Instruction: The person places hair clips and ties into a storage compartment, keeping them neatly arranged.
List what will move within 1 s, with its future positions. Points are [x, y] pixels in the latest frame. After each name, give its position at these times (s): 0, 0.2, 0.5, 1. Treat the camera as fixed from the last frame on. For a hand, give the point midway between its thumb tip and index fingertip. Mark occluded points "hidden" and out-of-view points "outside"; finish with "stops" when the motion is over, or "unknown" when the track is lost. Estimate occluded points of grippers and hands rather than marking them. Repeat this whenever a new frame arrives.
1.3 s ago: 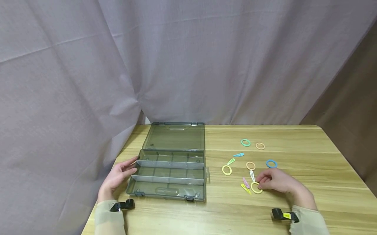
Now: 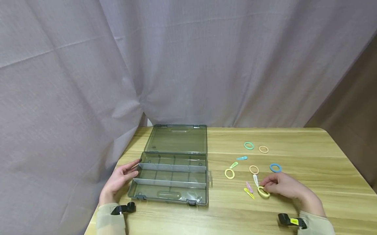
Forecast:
yellow hair tie: [264, 192] [263, 192] [263, 189] [240, 171]
right hand: [269, 187] [268, 187] [267, 183] [244, 166]

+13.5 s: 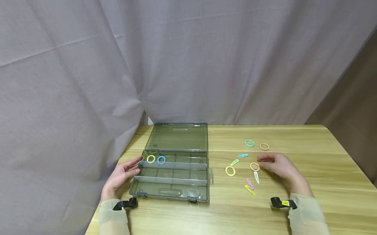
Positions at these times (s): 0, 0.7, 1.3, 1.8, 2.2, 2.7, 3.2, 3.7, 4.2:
peach hair tie: [254, 166] [254, 166] [255, 167] [255, 167] [254, 167] [255, 167] [256, 167] [255, 164] [216, 152]
right hand: [263, 161] [262, 163] [261, 163] [260, 163] [260, 163] [261, 163] [262, 163] [261, 160] [221, 148]

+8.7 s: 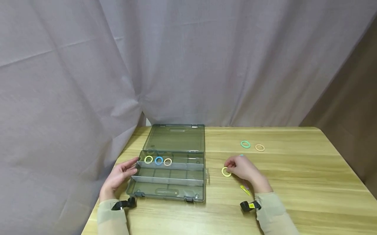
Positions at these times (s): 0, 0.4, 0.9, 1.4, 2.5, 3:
right hand: [231, 168] [231, 169] [232, 168] [232, 168] [231, 165] [226, 161]

